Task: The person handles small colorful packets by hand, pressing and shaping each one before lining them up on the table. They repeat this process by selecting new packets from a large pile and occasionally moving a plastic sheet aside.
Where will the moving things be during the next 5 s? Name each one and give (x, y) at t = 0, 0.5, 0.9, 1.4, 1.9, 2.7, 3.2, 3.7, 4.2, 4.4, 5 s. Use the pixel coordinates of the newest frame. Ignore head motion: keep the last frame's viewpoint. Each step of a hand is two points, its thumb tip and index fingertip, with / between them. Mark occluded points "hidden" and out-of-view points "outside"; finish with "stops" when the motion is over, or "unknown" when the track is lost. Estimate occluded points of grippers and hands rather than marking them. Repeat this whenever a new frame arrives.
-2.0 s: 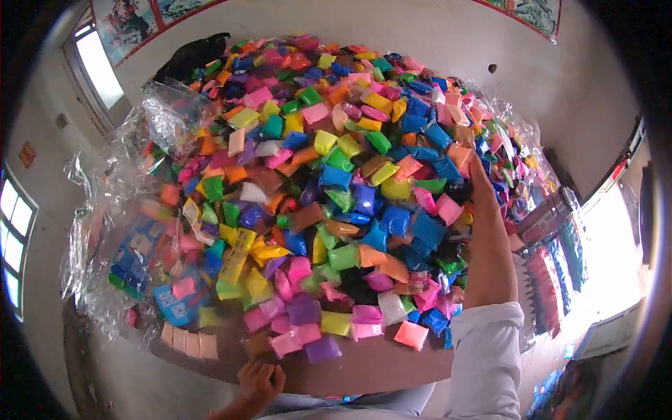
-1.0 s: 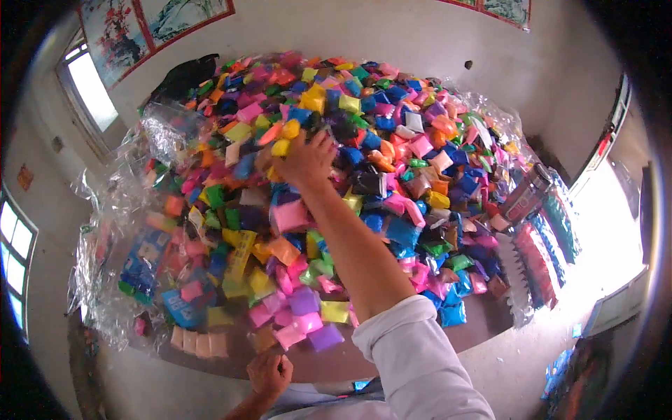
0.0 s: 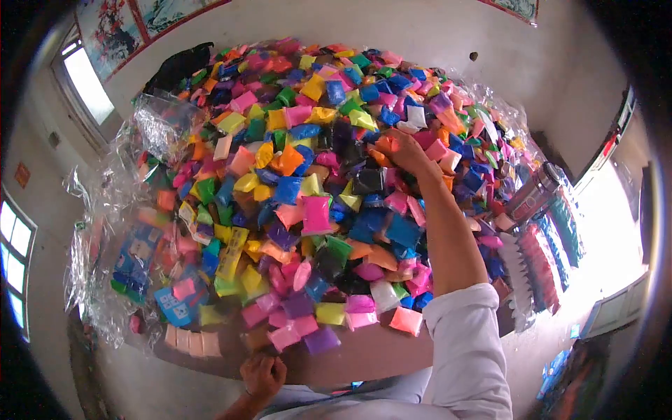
orange clay packet: (388, 146) (405, 156) (340, 345) (300, 366) (300, 366) (300, 366) (300, 366) (300, 366) (300, 366) (299, 366) (287, 370)
coral pink clay packet: hidden (424, 180) (368, 350) (354, 363) (353, 357) (352, 355) (377, 339) (387, 331) stops
left hand: (278, 360)/(273, 365) (277, 360)/(273, 366) (270, 360)/(266, 371) (272, 368)/(267, 378) (276, 365)/(273, 375) (278, 367)/(275, 374) (277, 366)/(274, 374) (278, 366)/(275, 374) (277, 367)/(273, 376) (275, 369)/(272, 378) (257, 375)/(271, 378)
right hand: (376, 147)/(383, 135) (430, 156)/(410, 150) (345, 359)/(344, 342) (333, 377)/(341, 348) (378, 373)/(388, 353) (355, 367)/(365, 358) (360, 367)/(369, 357) (390, 346)/(399, 337) (326, 388)/(329, 374) (305, 383)/(302, 368) (298, 369)/(292, 374)

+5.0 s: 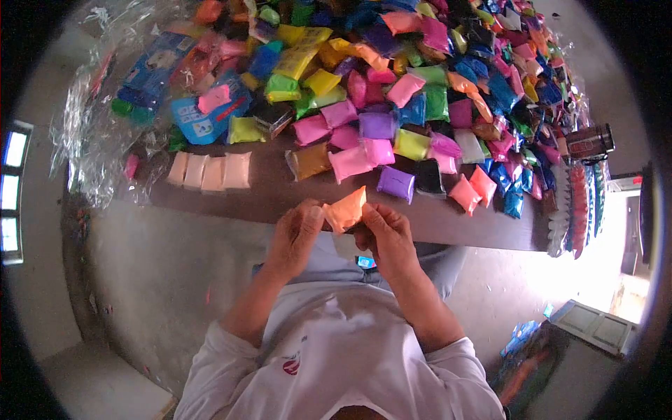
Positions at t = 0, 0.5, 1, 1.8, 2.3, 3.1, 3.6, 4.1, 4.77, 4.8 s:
orange clay packet: (345, 210) (324, 202) (310, 200) (268, 165) (272, 166) (267, 171) (268, 171) (267, 169) (270, 182) (271, 184)
left hand: (317, 206)/(327, 218) (307, 210)/(314, 223) (288, 202)/(303, 218) (299, 254)/(301, 267) (308, 239)/(308, 254) (309, 238)/(311, 252) (312, 238)/(311, 253) (312, 240)/(314, 251) (313, 243)/(310, 244) (313, 242)/(310, 242)
right hand: (368, 207)/(356, 215) (324, 206)/(320, 211) (335, 196)/(320, 201) (277, 174)/(284, 164) (278, 189)/(273, 161) (271, 194)/(262, 172) (271, 194)/(264, 172) (272, 193)/(268, 169) (273, 200)/(278, 175) (273, 202)/(278, 178)

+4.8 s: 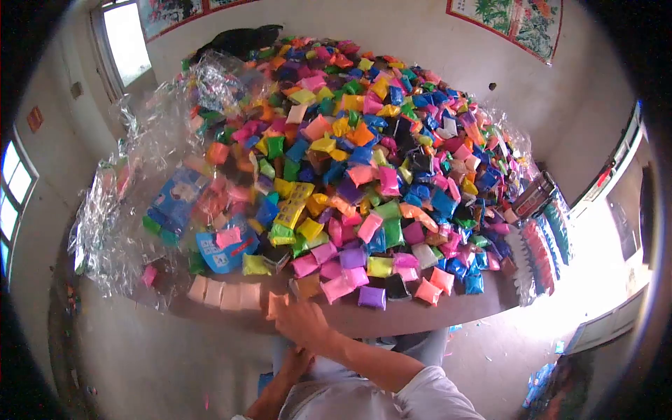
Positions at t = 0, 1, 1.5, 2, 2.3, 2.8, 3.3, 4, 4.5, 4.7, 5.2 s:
pale peach clay packet: (297, 112) (297, 112) (293, 115) (295, 190) (302, 299) (279, 322) (281, 324) (302, 325) (302, 326) (298, 323) (314, 317)
left hand: (313, 350)/(310, 350) (309, 346)/(311, 355) (286, 340)/(295, 352) (283, 342)/(293, 350) (292, 347)/(300, 356) (272, 332)/(287, 342) (279, 328)/(292, 340) (302, 332)/(309, 343) (302, 332)/(311, 344) (295, 327)/(311, 338) (290, 325)/(312, 343)
right hand: (282, 318)/(284, 301) (361, 125)/(366, 109) (295, 120)/(293, 106) (296, 190)/(292, 195) (303, 299)/(300, 293) (290, 322)/(289, 323) (287, 321)/(289, 329) (310, 309)/(300, 312) (313, 311)/(306, 312) (316, 308)/(301, 302) (316, 308)/(315, 310)

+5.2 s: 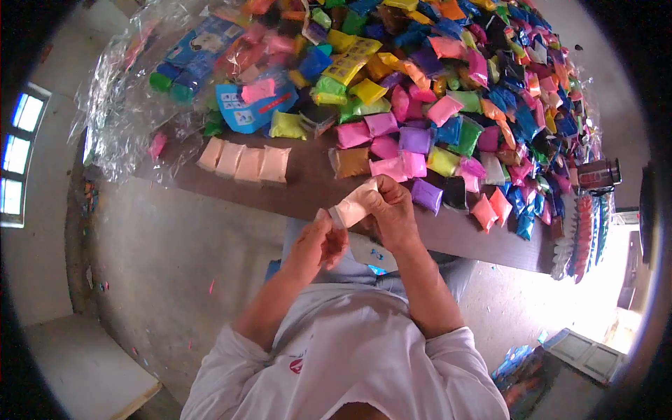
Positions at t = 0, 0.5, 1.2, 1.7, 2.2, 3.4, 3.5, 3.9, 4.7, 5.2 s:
pale peach clay packet: (355, 205) (345, 216) (337, 209) (345, 216) (341, 221) (348, 228) (350, 227) (350, 227) (358, 232) (358, 223)
left hand: (321, 210)/(343, 239) (348, 227)/(352, 238) (325, 218)/(346, 236) (336, 223)/(346, 246) (334, 228)/(341, 252) (344, 235)/(345, 257) (345, 235)/(346, 259) (357, 224)/(347, 258) (355, 237)/(347, 258) (351, 234)/(356, 254)
right hand: (362, 193)/(359, 195) (351, 217)/(347, 218) (347, 213)/(340, 206) (381, 196)/(362, 205) (375, 215)/(366, 213) (372, 223)/(369, 222) (376, 224)/(372, 222) (372, 231)/(373, 226) (384, 219)/(375, 219) (360, 219)/(359, 221)

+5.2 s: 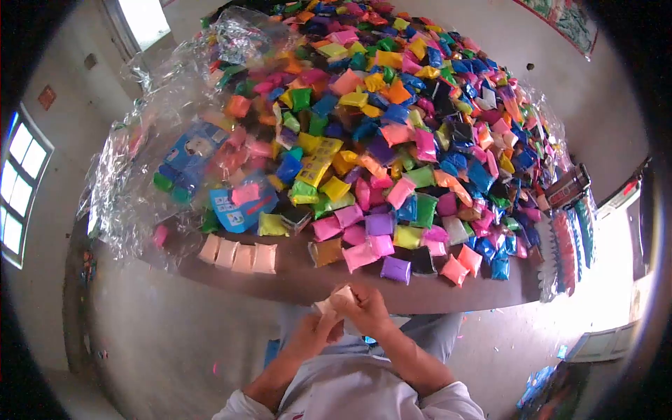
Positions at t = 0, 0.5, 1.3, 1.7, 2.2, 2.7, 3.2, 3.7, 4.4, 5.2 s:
pale peach clay packet: (336, 301) (335, 319) (337, 300) (332, 296) (323, 278) (294, 263) (286, 265) (276, 267) hidden hidden
left hand: (331, 311)/(339, 326) (342, 331)/(342, 327) (319, 301)/(331, 322) (312, 299)/(326, 319) (311, 296)/(324, 318) (317, 316)/(322, 334) (326, 316)/(327, 331) (323, 315)/(324, 330) (325, 315)/(327, 330) (326, 318)/(330, 321)
right hand: (335, 298)/(336, 300) (335, 313)/(329, 314) (333, 295)/(330, 296) (353, 266)/(339, 270) (322, 270)/(324, 256) (298, 263)/(299, 247) (284, 281)/(281, 260) (268, 278)/(263, 252) (245, 278)/(239, 253) (238, 270)/(234, 248)

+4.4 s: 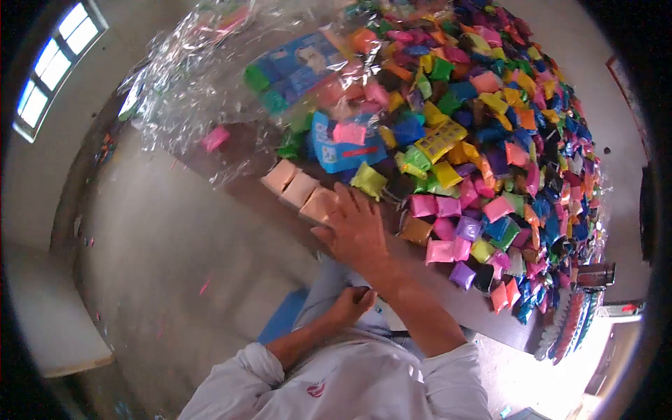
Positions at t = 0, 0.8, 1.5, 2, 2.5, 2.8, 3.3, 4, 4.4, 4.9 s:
clear plastic sheet: (247, 68) (247, 68) (256, 50) (258, 54) stops
blue printed label card: (348, 145) (348, 145) (348, 145) (353, 125) (345, 120) (346, 112) (349, 96) (356, 60) stops
pale peach clay packet: hidden hidden hidden hidden hidden hidden hidden (370, 128) (364, 119) (369, 105)
left hand: (375, 292)/(368, 307) (369, 293)/(369, 298) (368, 287)/(359, 305) (357, 278)/(352, 297) (355, 274)/(353, 292) (353, 274)/(352, 294) (353, 274)/(352, 292) (353, 276)/(354, 291) (355, 274)/(353, 289) (350, 272)/(352, 288)
right hand: (321, 228)/(328, 198) (314, 216)/(320, 189) (299, 143)/(295, 116) (363, 106)/(354, 94) (350, 129)/(341, 104) (376, 107)/(356, 88) (361, 93)/(350, 83) (383, 125)/(379, 120) (371, 128)/(358, 117) (369, 105)/(357, 97)

